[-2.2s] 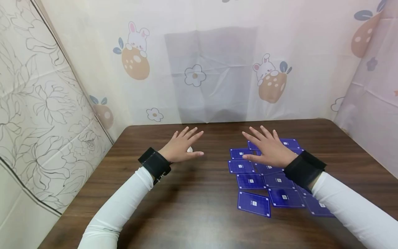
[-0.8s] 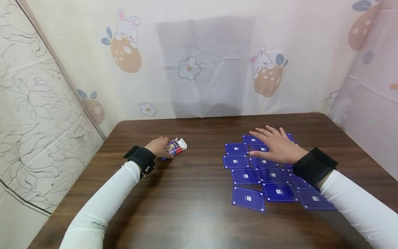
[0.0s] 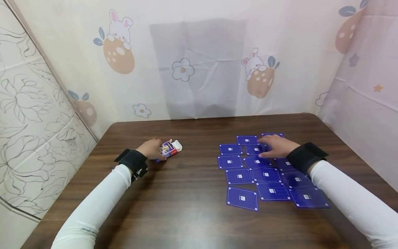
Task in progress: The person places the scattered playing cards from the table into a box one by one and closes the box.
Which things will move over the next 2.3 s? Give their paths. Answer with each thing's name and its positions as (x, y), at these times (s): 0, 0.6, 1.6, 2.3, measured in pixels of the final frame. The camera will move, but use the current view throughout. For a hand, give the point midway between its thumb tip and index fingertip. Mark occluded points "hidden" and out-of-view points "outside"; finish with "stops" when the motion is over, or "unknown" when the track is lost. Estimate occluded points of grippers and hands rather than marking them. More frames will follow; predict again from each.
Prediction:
colorful card box: (167, 149) (169, 149) (179, 154) (185, 157)
left hand: (169, 152) (172, 152) (182, 157) (188, 160)
right hand: (265, 149) (259, 142) stops

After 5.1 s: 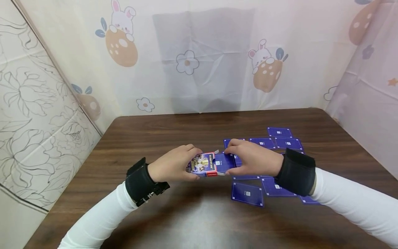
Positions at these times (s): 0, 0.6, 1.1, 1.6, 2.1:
right hand: (230, 166) (233, 164) (233, 166) (232, 165) (255, 146)

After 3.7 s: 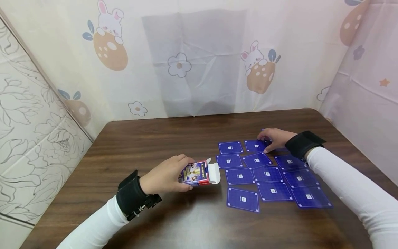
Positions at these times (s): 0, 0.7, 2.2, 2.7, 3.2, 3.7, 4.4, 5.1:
blue playing card: (256, 145) (257, 144) (229, 154) (222, 163) (222, 170) (221, 171) (217, 168) (212, 169)
right hand: (268, 147) (268, 146) (245, 146) (236, 154) (233, 160) (231, 161) (237, 163) (233, 166)

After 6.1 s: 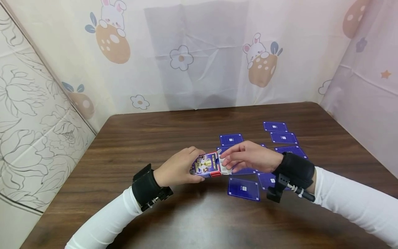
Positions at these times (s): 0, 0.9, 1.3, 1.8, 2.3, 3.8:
colorful card box: (205, 165) (198, 163) (195, 165) (197, 166) (197, 166) (200, 163)
blue playing card: hidden (257, 153) (256, 152) (256, 152) (257, 151) (234, 152)
left hand: (211, 168) (203, 167) (201, 169) (202, 169) (202, 170) (205, 166)
right hand: (231, 158) (260, 148) (268, 151) (269, 151) (269, 151) (253, 145)

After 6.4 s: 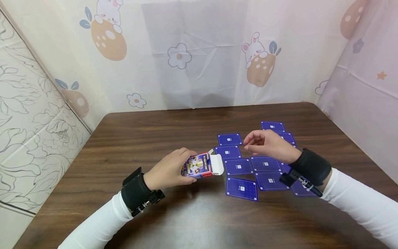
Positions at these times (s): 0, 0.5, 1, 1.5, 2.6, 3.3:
blue playing card: (266, 164) (266, 164) (266, 165) (266, 164) (262, 159) (253, 148)
right hand: (252, 149) (267, 161) (278, 165) (279, 166) (279, 158) (272, 148)

